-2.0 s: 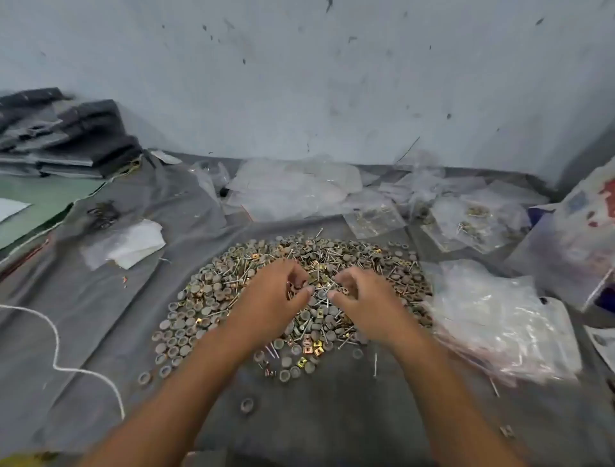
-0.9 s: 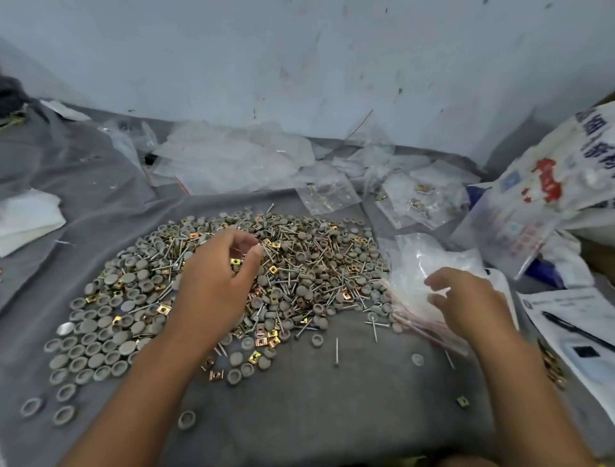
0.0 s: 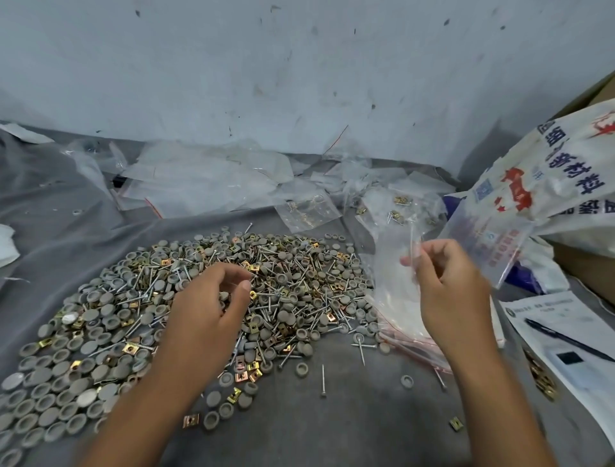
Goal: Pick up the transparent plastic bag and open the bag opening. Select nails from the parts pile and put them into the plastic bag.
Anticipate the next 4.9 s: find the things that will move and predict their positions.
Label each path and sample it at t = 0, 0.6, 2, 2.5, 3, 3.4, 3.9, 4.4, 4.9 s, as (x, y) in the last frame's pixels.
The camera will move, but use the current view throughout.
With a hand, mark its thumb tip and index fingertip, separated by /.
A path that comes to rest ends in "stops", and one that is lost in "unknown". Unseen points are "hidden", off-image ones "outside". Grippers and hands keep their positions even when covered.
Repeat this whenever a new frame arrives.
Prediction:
small clear zip bag with red seal: (397, 258) (261, 264) (214, 269) (213, 280) (211, 307) (172, 287) (203, 307) (210, 307) (211, 308)
left hand: (248, 280)/(254, 277) (242, 281)/(239, 286) (229, 287)/(220, 264) (209, 307)/(219, 269) (217, 315)/(218, 270) (138, 315)/(182, 255) (207, 303)/(209, 280) (230, 310)/(212, 282) (232, 312)/(222, 299)
right hand: (418, 246)/(412, 256) (237, 283)/(246, 275) (211, 275)/(205, 259) (198, 296)/(199, 284) (216, 284)/(215, 276) (241, 306)/(232, 280) (234, 313)/(226, 301) (240, 297)/(232, 290) (209, 301)/(211, 292)

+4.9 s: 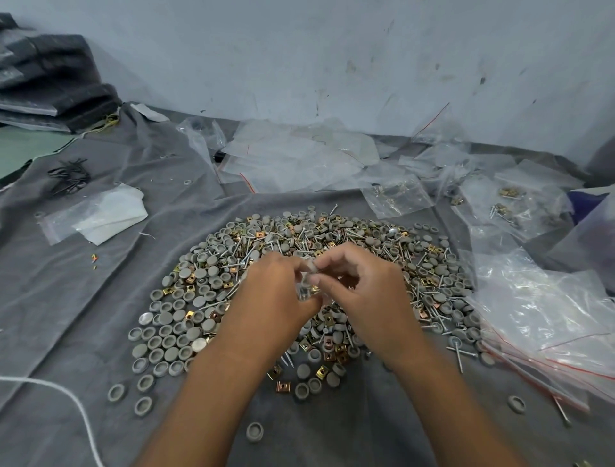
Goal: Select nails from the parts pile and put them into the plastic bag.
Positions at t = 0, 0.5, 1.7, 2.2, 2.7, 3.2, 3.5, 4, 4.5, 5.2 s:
small clear zip bag with red seal: (306, 284) (299, 279) (302, 278) (301, 276) (298, 274) (299, 274) (299, 273) (298, 278) (298, 275) (283, 266)
left hand: (327, 291)/(318, 277) (322, 292)/(307, 249) (316, 288)/(315, 252) (315, 285)/(313, 248) (311, 280)/(308, 246) (312, 280)/(309, 245) (314, 282)/(311, 246) (311, 282)/(312, 272) (303, 280)/(311, 261) (294, 273)/(288, 231)
right hand: (309, 277)/(313, 268) (343, 275)/(343, 262) (326, 263)/(326, 260) (328, 277)/(320, 259) (322, 273)/(324, 268) (323, 271)/(323, 267) (321, 269)/(325, 267) (304, 272)/(305, 261) (294, 279)/(297, 269) (332, 268)/(337, 268)

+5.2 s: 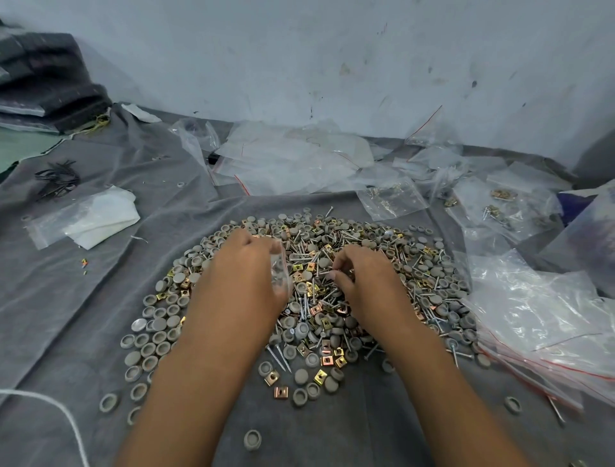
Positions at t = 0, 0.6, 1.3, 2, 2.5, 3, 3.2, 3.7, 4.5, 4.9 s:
small clear zip bag with red seal: (280, 270) (301, 286) stops
silver nail: hidden hidden hidden (355, 254) (309, 277) (310, 264) (316, 261) hidden hidden hidden
left hand: (291, 277)/(284, 234) (313, 295)/(307, 255) (315, 292)/(309, 251) (316, 291)/(310, 250) (315, 293)/(310, 265) (317, 292)/(307, 256) (318, 291)/(311, 254) (319, 289)/(311, 248) stops
right hand: (329, 271)/(333, 271) (312, 282)/(316, 279) (331, 287)/(338, 270) (353, 249)/(345, 242) (309, 274)/(297, 268) (308, 267)/(296, 262) (311, 263)/(308, 262) (342, 297)/(338, 269) (334, 279)/(332, 273) (332, 285)/(327, 274)

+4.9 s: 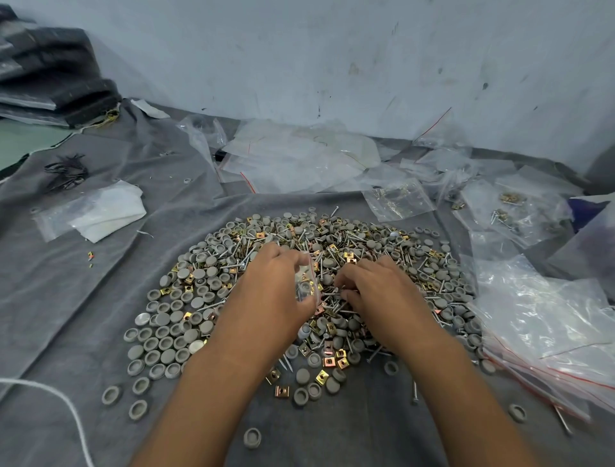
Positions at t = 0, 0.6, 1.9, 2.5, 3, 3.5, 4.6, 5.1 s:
small clear zip bag with red seal: (306, 282) (306, 280) (307, 282) (307, 280) (304, 280) (306, 280) (270, 268) (281, 272)
silver nail: hidden hidden hidden (333, 245) (315, 261) hidden hidden hidden
left hand: (321, 289)/(312, 246) (321, 287)/(314, 246) (321, 288)/(314, 247) (322, 286)/(313, 244) (319, 283)/(308, 243) (323, 290)/(312, 246) (279, 277)/(273, 235) (294, 280)/(285, 240)
right hand: (335, 285)/(331, 274) (349, 253)/(342, 253) (337, 291)/(334, 282) (338, 242)/(334, 237) (315, 260)/(310, 258) (321, 261)/(339, 247) (309, 288)/(317, 275) (311, 287)/(309, 282)

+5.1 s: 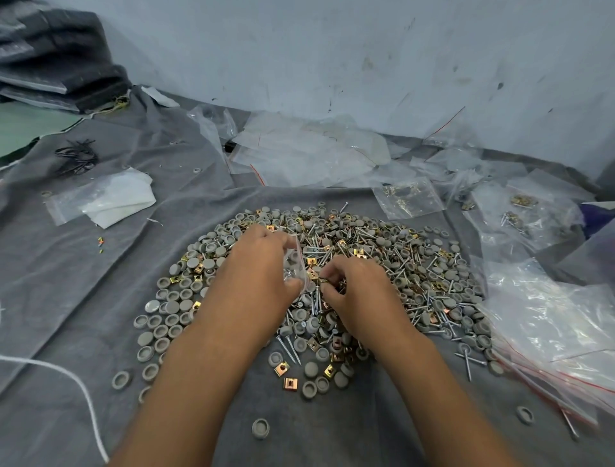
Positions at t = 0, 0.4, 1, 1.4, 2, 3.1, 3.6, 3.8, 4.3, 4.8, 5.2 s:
small clear zip bag with red seal: (293, 265) (307, 268) (313, 279) (312, 276) (306, 267) (307, 265) (307, 266) (309, 266) stops
square brass clip: (324, 279) (332, 241) (328, 262) (332, 257) hidden hidden hidden hidden hidden hidden hidden
left hand: (306, 274)/(298, 233) (325, 278)/(315, 235) (320, 262)/(324, 271) (322, 266)/(324, 250) (289, 247)/(310, 236) (294, 246)/(310, 235) (293, 248)/(310, 236) (296, 247)/(313, 238) (299, 249)/(315, 239) (331, 283)/(335, 253) (331, 280)/(333, 253)
right hand: (321, 281)/(319, 277) (328, 250)/(332, 244) (322, 267)/(323, 258) (324, 260)/(328, 256) (323, 292)/(317, 280) (345, 279)/(349, 275) (339, 333)/(324, 334) (337, 344)/(324, 347) (339, 339)/(333, 343) (325, 269)/(321, 258) (321, 268)/(318, 253)

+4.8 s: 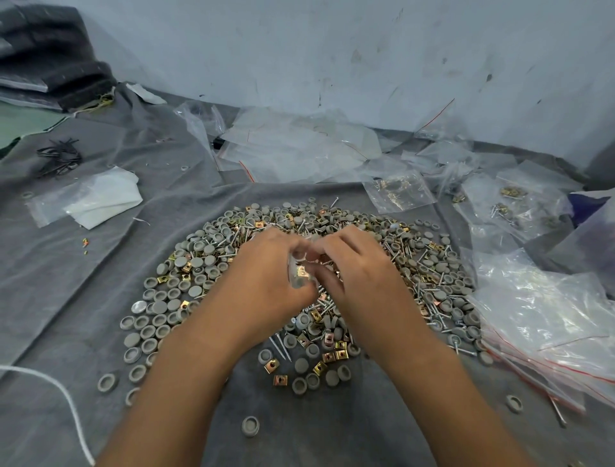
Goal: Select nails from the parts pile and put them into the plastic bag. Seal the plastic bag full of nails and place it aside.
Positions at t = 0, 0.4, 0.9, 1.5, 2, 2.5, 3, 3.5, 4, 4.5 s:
small clear zip bag with red seal: (300, 266) (298, 265) (326, 253) (332, 258) (331, 263) (347, 258) (343, 265) (350, 262) (352, 265) (366, 265)
left hand: (319, 279)/(323, 248) (319, 276)/(321, 248) (309, 237)/(308, 213) (359, 241)/(331, 207) (344, 237)/(316, 221) (346, 226)/(313, 207) (343, 240)/(314, 215) (344, 234)/(311, 215) (348, 237)/(303, 215) (342, 242)/(306, 222)
right hand: (312, 264)/(308, 254) (308, 264)/(305, 249) (348, 221)/(340, 221) (354, 226)/(342, 229) (350, 230)/(333, 228) (371, 227)/(358, 231) (361, 226)/(347, 231) (368, 228)/(386, 212) (356, 237)/(383, 204) (367, 241)/(397, 203)

